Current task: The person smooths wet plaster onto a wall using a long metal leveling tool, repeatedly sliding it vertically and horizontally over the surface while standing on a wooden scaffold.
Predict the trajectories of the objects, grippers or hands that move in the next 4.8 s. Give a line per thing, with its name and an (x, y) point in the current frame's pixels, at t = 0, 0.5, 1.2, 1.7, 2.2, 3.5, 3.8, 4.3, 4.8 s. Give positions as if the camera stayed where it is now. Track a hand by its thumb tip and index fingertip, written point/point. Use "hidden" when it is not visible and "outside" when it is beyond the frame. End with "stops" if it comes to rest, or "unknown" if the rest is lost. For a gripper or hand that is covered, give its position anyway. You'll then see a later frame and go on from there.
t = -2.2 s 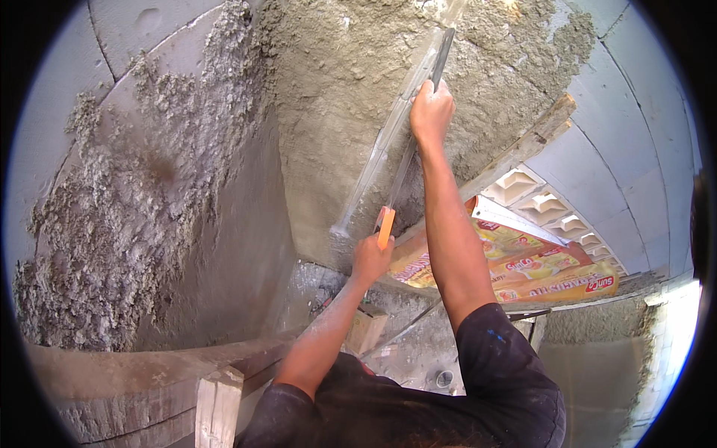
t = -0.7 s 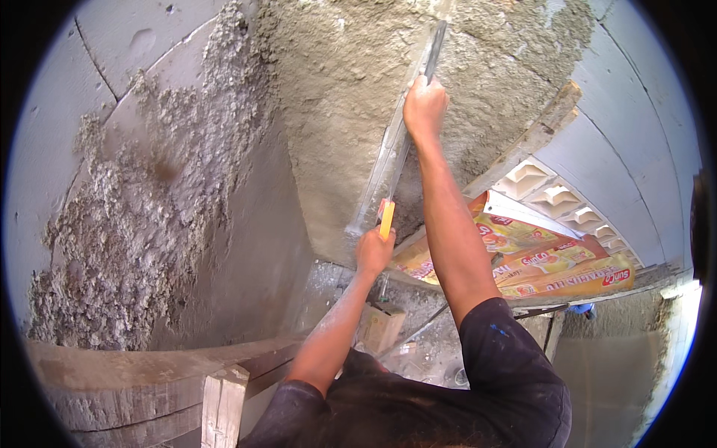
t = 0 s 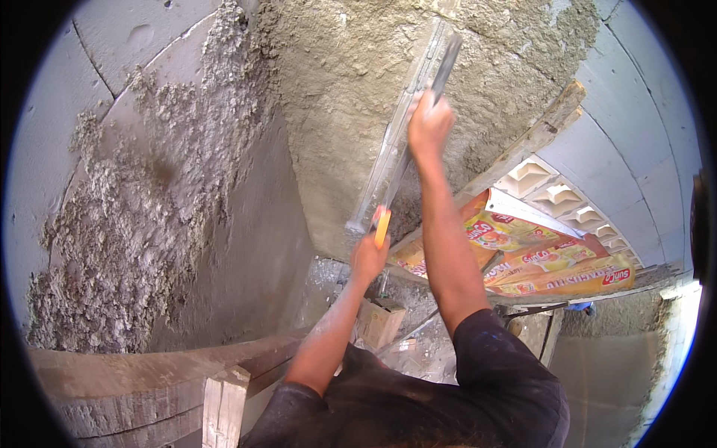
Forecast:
long hand saw with orange handle: (401, 166) (385, 212) (388, 213) (391, 211) (388, 208) (389, 216) (399, 173) (407, 157) (398, 170)
left hand: (387, 237)/(380, 243) (373, 279)/(367, 283) (381, 274)/(370, 282) (383, 280)/(373, 287) (379, 276)/(370, 283) (380, 285)/(367, 291) (389, 247)/(380, 252) (390, 239)/(381, 245) (385, 246)/(376, 253)
right hand: (426, 93)/(421, 100) (400, 157)/(396, 164) (403, 152)/(401, 156) (406, 150)/(404, 155) (400, 147)/(400, 155) (398, 158)/(399, 162) (417, 102)/(416, 110) (432, 81)/(425, 93) (419, 97)/(418, 101)

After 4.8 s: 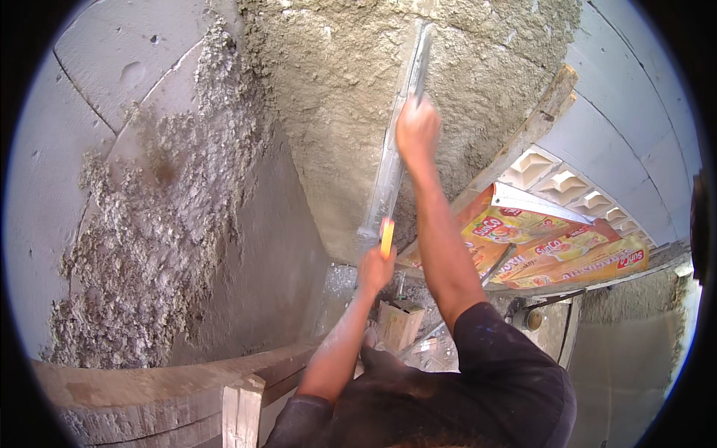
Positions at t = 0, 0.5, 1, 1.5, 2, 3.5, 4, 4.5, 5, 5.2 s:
long hand saw with orange handle: (399, 174) (387, 209) (387, 172) (388, 154) (383, 202) (383, 201) (394, 154) (378, 188) (388, 211) (393, 212)
left hand: (394, 249)/(386, 257) (390, 281)/(383, 290) (383, 244)/(376, 253) (381, 234)/(375, 245) (384, 275)/(377, 283) (384, 272)/(376, 281) (389, 239)/(380, 248) (376, 265)/(368, 273) (387, 285)/(380, 292) (388, 288)/(380, 295)
right hand: (411, 99)/(411, 103) (391, 154)/(392, 152) (394, 97)/(396, 98) (397, 75)/(397, 78) (386, 142)/(390, 141) (382, 141)/(387, 142) (401, 76)/(405, 82) (388, 126)/(389, 132) (390, 151)/(395, 154) (393, 154)/(398, 155)

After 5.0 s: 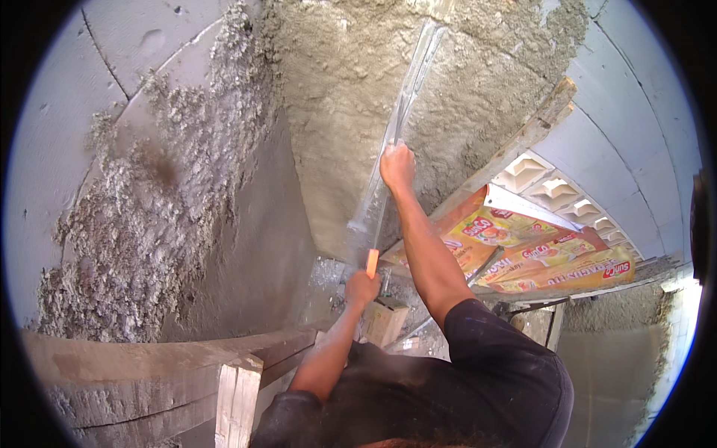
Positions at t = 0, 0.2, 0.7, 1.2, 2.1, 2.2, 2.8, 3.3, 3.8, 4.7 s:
long hand saw with orange handle: (383, 205) (388, 206) (373, 195) (367, 251) (409, 153) (417, 134) (430, 126) (437, 95) (404, 176) (421, 119)
left hand: (377, 278)/(369, 285) (378, 281)/(370, 288) (363, 262)/(355, 270) (358, 287)/(350, 288) (397, 231)/(390, 236) (401, 217)/(394, 222) (418, 213)/(406, 225) (420, 193)/(412, 204) (393, 257)/(384, 267) (405, 217)/(395, 228)
right hand: (390, 147)/(394, 150) (392, 149)/(397, 151) (390, 128)/(391, 132) (366, 176)/(371, 176) (428, 77)/(429, 81) (439, 58)/(439, 63) (447, 39)/(448, 49) outside/(454, 13) (416, 105)/(421, 112) (445, 16)/(446, 34)

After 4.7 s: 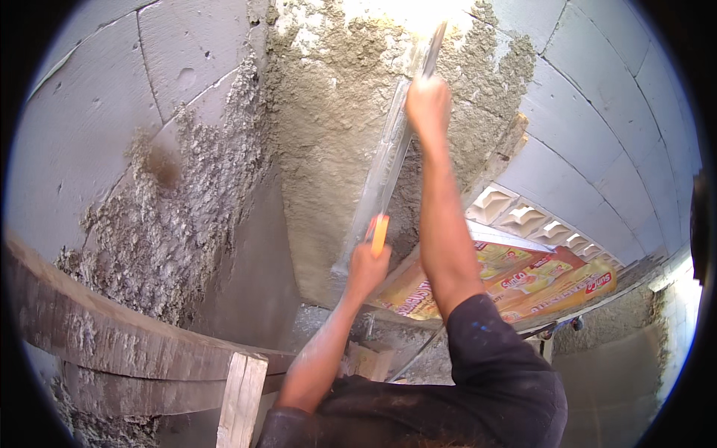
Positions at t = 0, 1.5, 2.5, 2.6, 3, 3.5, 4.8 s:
long hand saw with orange handle: (399, 164) (417, 147) (394, 212) (388, 222) (429, 120) (398, 194) (392, 145)
left hand: (387, 248)/(379, 259) (401, 239)/(391, 252) (388, 280)/(381, 291) (387, 286)/(380, 296) (415, 213)/(407, 227) (395, 265)/(388, 276) (375, 226)/(368, 241)
right hand: (419, 75)/(420, 89) (434, 65)/(430, 80) (399, 143)/(403, 148) (396, 154)/(400, 159) (446, 40)/(438, 52) (409, 118)/(408, 131) (408, 68)/(409, 72)

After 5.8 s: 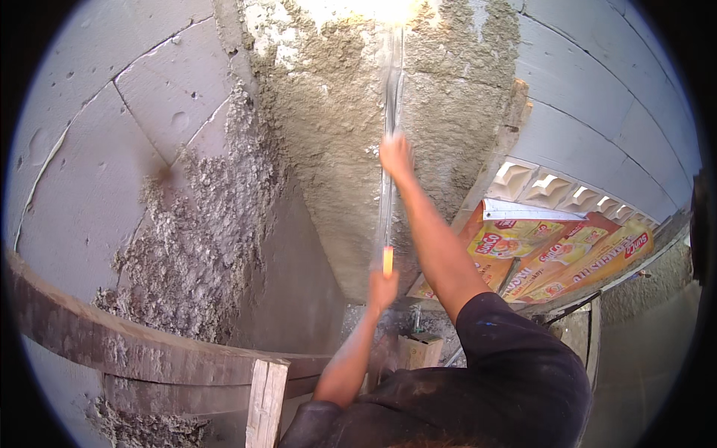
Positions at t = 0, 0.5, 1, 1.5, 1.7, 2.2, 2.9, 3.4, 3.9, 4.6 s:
long hand saw with orange handle: (391, 199) (394, 101) (387, 222) (387, 162) (396, 218) (391, 120) (394, 93) (385, 213) (392, 166) (392, 174)
left hand: (403, 270)/(396, 282) (397, 194)/(393, 214) (397, 283)/(392, 295) (398, 236)/(393, 251) (403, 283)/(398, 295) (401, 205)/(396, 221) (396, 188)/(390, 208) (395, 279)/(390, 289) (401, 240)/(396, 255) (403, 245)/(400, 258)
right hand: (397, 135)/(403, 136) (390, 19)/(386, 33) (381, 153)/(386, 152) (381, 81)/(387, 85) (388, 154)/(395, 155) (390, 41)/(393, 46) (389, 14)/(390, 24) (384, 142)/(389, 143) (388, 87)/(393, 93) (385, 93)/(391, 99)

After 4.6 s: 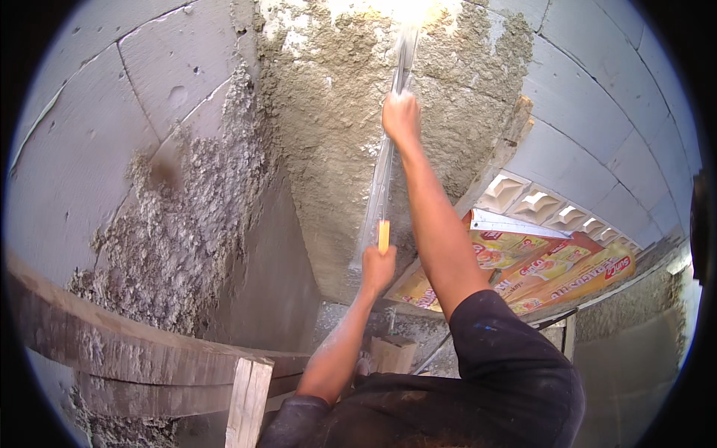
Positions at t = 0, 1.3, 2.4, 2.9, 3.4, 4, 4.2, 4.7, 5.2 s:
long hand saw with orange handle: (389, 174) (397, 151) (394, 215) (391, 221) (399, 203) (390, 194) (379, 232) (330, 214) (327, 192)
left hand: (392, 246)/(388, 259) (394, 231)/(387, 244) (395, 280)/(388, 289) (394, 278)/(389, 282) (400, 274)/(396, 279) (392, 264)/(387, 274) (379, 301)/(375, 311) (358, 313)/(351, 320) (361, 355)/(348, 325)
right hand: (393, 93)/(397, 99) (402, 74)/(404, 83) (392, 140)/(398, 146) (396, 152)/(400, 158) (402, 144)/(405, 149) (392, 129)/(394, 135) (373, 182)/(381, 181) (339, 312)/(352, 298) (337, 311)/(345, 305)

